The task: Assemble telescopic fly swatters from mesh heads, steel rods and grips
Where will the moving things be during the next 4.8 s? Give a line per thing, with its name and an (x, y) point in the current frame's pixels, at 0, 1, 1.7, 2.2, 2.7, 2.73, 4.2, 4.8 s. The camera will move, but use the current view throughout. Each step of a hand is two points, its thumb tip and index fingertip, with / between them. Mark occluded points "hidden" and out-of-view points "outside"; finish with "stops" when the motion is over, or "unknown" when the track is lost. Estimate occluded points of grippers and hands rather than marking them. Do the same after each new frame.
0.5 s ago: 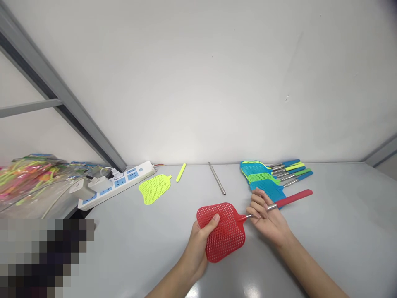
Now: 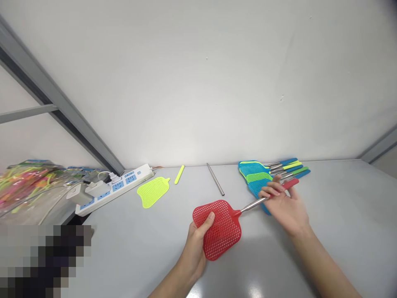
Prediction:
red telescopic fly swatter: (246, 209) (245, 212) (244, 212) (244, 212) (244, 215) (244, 215) (231, 220) (234, 221)
left hand: (212, 215)/(220, 211) (212, 216)/(219, 213) (212, 217)/(218, 216) (210, 214)/(216, 213) (212, 216)/(217, 214) (212, 216)/(217, 214) (216, 223)/(223, 221) (220, 226)/(225, 227)
right hand: (287, 180)/(284, 179) (298, 180)/(299, 192) (294, 180)/(297, 194) (294, 181)/(291, 196) (296, 187)/(290, 201) (296, 187)/(290, 202) (229, 213)/(226, 229) (224, 216)/(227, 234)

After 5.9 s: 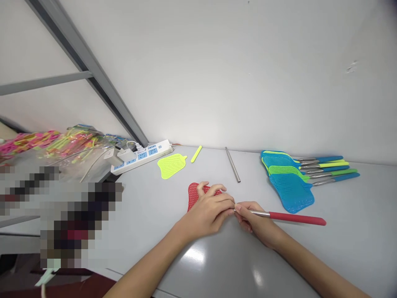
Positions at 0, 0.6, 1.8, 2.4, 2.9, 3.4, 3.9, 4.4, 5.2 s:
red telescopic fly swatter: (252, 212) (248, 208) (242, 205) (241, 204) (247, 208) (249, 208) (249, 206) (242, 203) (242, 202)
left hand: (230, 208)/(235, 216) (227, 205)/(228, 211) (219, 202)/(214, 208) (220, 203)/(225, 207) (224, 212)/(236, 213) (222, 210)/(232, 216) (219, 204)/(227, 212) (211, 195)/(217, 204) (209, 192)/(213, 201)
right hand: (235, 205)/(243, 222) (236, 203)/(247, 218) (239, 200)/(233, 214) (238, 200)/(237, 217) (236, 203)/(238, 220) (236, 202)/(244, 218) (237, 203)/(246, 215) (239, 201)/(247, 215) (248, 202)/(258, 216)

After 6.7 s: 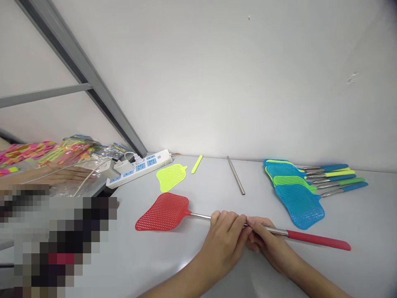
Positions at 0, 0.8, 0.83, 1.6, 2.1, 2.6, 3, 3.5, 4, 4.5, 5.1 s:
red telescopic fly swatter: (241, 223) (241, 217) (240, 217) (237, 217) (233, 216) (233, 214) (231, 214) (230, 213) (232, 213) stops
left hand: (244, 231)/(248, 229) (245, 222)/(230, 224) (245, 222)/(229, 224) (233, 217)/(223, 220) (227, 214)/(219, 217) (226, 214)/(215, 215) (218, 210)/(209, 211) (211, 207)/(204, 209) (206, 203)/(197, 204) (198, 196)/(191, 199) (194, 194)/(187, 197)
right hand: (248, 219)/(253, 239) (250, 216)/(259, 235) (250, 216)/(259, 235) (251, 218)/(261, 237) (252, 218)/(262, 238) (254, 218)/(266, 238) (255, 219)/(266, 237) (257, 220)/(268, 238) (260, 220)/(272, 237) (263, 220)/(276, 238) (266, 221)/(279, 238)

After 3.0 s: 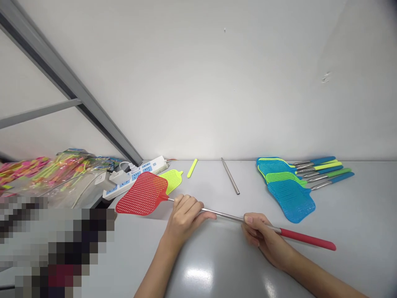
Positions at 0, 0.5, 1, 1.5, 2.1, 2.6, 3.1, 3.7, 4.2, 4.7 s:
red telescopic fly swatter: (223, 214) (223, 213) (225, 213) (226, 212) (227, 212) (240, 210) (241, 209) (246, 213) (242, 214) (233, 211)
left hand: (211, 212)/(202, 214) (204, 209)/(196, 212) (199, 206)/(190, 207) (192, 199)/(185, 203) (187, 198)/(181, 201) (197, 197)/(192, 197) (206, 201)/(203, 199) (226, 215)/(229, 211) (228, 216)/(230, 212) (226, 216)/(226, 212)
right hand: (246, 217)/(258, 234) (248, 218)/(260, 235) (252, 218)/(264, 233) (255, 218)/(268, 234) (257, 218)/(271, 234) (262, 213)/(273, 231) (266, 209)/(274, 230) stops

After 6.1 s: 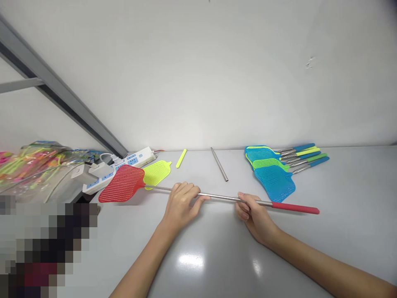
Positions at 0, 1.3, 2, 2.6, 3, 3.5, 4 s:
red telescopic fly swatter: (210, 195) (190, 193) (189, 193) (186, 192) stops
left hand: (205, 196)/(196, 202) (186, 194)/(179, 199) (185, 194)/(177, 197) (183, 193)/(173, 197) (183, 193)/(172, 197) (179, 193)/(168, 196) (177, 194)/(167, 196)
right hand: (239, 194)/(250, 211) (238, 197)/(251, 214) (256, 197)/(271, 216) (264, 193)/(285, 211) (269, 190)/(290, 208) (276, 188)/(295, 206) (284, 185)/(303, 204)

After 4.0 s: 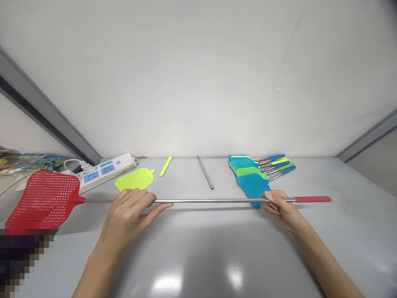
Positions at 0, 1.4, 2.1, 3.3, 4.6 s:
red telescopic fly swatter: (171, 201) (155, 200) (136, 211) (138, 214) (143, 216)
left hand: (164, 205)/(152, 208) (179, 205)/(182, 197) (215, 219)/(207, 213) (216, 220)/(203, 224) (207, 218)/(184, 225)
right hand: (265, 192)/(280, 208) (260, 191)/(269, 211) (240, 208)/(244, 233) (231, 212)/(240, 238) (240, 213)/(259, 232)

